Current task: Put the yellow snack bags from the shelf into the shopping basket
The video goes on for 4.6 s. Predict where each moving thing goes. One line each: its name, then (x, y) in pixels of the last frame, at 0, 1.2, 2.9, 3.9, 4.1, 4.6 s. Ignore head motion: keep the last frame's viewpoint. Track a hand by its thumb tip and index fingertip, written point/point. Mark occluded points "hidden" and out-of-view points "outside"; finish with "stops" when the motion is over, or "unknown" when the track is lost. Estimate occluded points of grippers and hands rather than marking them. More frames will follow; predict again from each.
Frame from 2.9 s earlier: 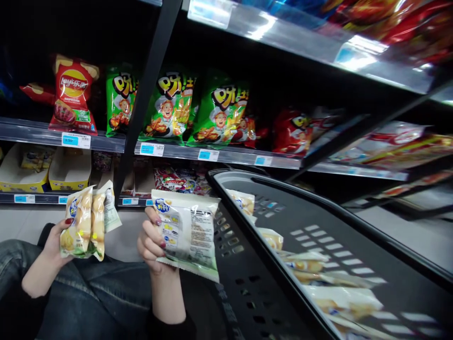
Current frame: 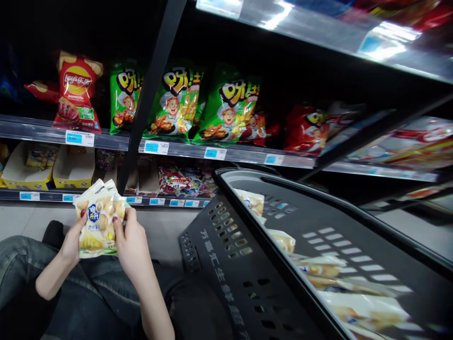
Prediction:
yellow snack bag: hidden (114, 199) (127, 225) hidden hidden (107, 199)
yellow snack bag: (101, 225) (180, 230) (143, 223) hidden hidden hidden
yellow snack bag: hidden (88, 218) (96, 236) (111, 217) (134, 241) (186, 241)
yellow snack bag: hidden hidden (113, 217) (96, 203) (94, 200) (92, 205)
left hand: (90, 214)/(98, 208) (77, 207)/(89, 194) (93, 219)/(104, 213) unknown
right hand: (119, 217)/(117, 217) (152, 211)/(162, 209) (148, 204)/(134, 202) (120, 214)/(119, 215) (147, 208)/(140, 209) (162, 211)/(159, 223)

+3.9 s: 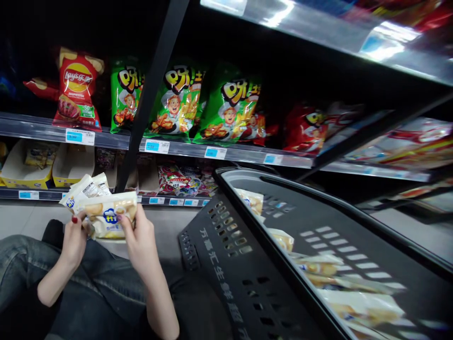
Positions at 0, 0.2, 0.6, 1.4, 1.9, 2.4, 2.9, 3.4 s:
yellow snack bag: hidden hidden (108, 198) (99, 202) (111, 229) (115, 232) hidden hidden
yellow snack bag: hidden hidden hidden (112, 201) (125, 222) hidden hidden hidden
yellow snack bag: (112, 216) (135, 240) (187, 241) (192, 251) (159, 238) (139, 230) hidden hidden
yellow snack bag: (97, 202) (94, 200) (93, 204) (84, 208) (93, 226) (96, 228) (98, 219) (101, 223)
right hand: (121, 213)/(120, 215) (148, 208)/(141, 208) (163, 210)/(161, 223) (166, 226)/(158, 235) unknown

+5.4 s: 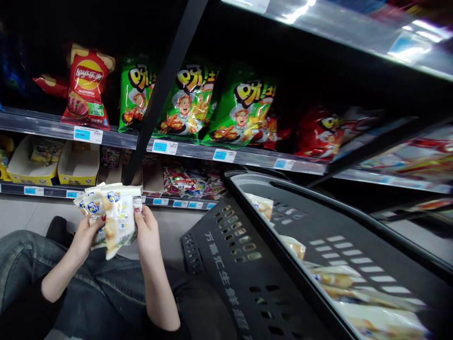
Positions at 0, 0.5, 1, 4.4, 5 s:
yellow snack bag: (120, 219) (201, 234) (131, 227) hidden hidden
left hand: (107, 216)/(107, 210) (104, 213)/(103, 207) (105, 213)/(106, 209) (103, 216)/(103, 211) (92, 202)/(97, 201)
right hand: (134, 208)/(132, 209) (163, 211)/(160, 228) (147, 206)/(142, 214) (167, 249)/(162, 245) (113, 215)/(117, 204)

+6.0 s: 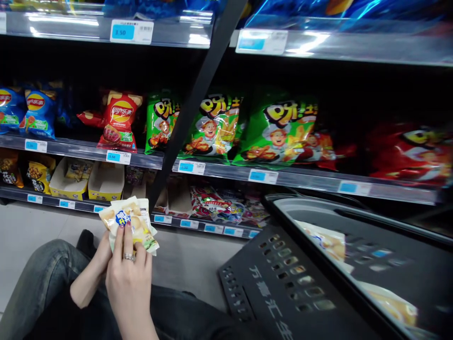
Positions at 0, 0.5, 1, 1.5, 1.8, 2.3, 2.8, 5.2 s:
yellow snack bag: (130, 225) (173, 218) (232, 255) (224, 254) (148, 230) (139, 231) (138, 228) hidden
yellow snack bag: hidden (125, 218) (126, 218) (126, 219) hidden hidden hidden (153, 254)
left hand: (126, 225)/(126, 222) (121, 221)/(119, 215) (122, 223)/(121, 216) (123, 224)/(123, 217) (125, 224)/(125, 218) (134, 234)/(128, 220) (121, 225)/(127, 219) (143, 247)/(143, 237)
right hand: (120, 254)/(119, 228) (186, 228)/(184, 221) (193, 240)/(193, 246) (185, 233)/(185, 242) (168, 230)/(163, 235) (146, 238)/(144, 237) (131, 249)/(121, 237) (198, 274)/(200, 260)

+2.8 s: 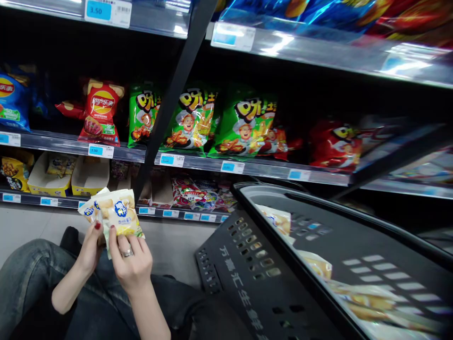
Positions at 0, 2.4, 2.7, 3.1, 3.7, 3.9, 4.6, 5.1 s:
yellow snack bag: hidden (136, 243) (118, 219) (123, 222) (114, 216) (120, 237) (138, 244) (140, 245)
yellow snack bag: hidden (117, 211) (94, 202) (97, 204) (105, 211) (108, 213) (118, 222) (119, 224)
left hand: (104, 218)/(111, 212) (126, 238)/(127, 229) (110, 218)/(111, 211) (110, 219)/(113, 214) (110, 220)/(114, 219) (117, 228)/(122, 226) (133, 276)/(137, 256) (136, 276)/(140, 254)
right hand: (114, 241)/(105, 230) (175, 259)/(177, 245) (128, 217)/(136, 213) (129, 226)/(129, 227) (112, 241)/(106, 239) (142, 228)/(143, 214) (150, 220)/(152, 224) (151, 220)/(153, 224)

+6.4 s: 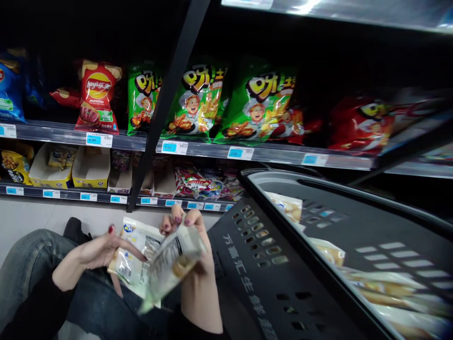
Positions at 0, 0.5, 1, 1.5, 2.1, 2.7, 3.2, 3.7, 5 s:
yellow snack bag: (172, 266) (197, 265) (177, 275) (153, 246) (151, 245) (150, 235) (150, 242) (148, 239) hidden
yellow snack bag: (136, 257) (143, 249) (144, 247) (134, 230) (144, 270) (141, 256) (129, 225) (128, 223) hidden
left hand: (117, 232)/(144, 262) (149, 274)/(155, 265) (132, 238)/(150, 256) (146, 266)/(153, 259) (147, 271)/(153, 259) (142, 258)/(144, 249) (143, 266)/(149, 257) (141, 262)/(144, 255) unknown
right hand: (184, 225)/(187, 227) (179, 210)/(172, 217) (173, 212)/(172, 218) (170, 213)/(169, 219) (164, 217)/(165, 222) (165, 219)/(168, 220) (165, 213)/(166, 217) (164, 215)/(163, 215) unknown

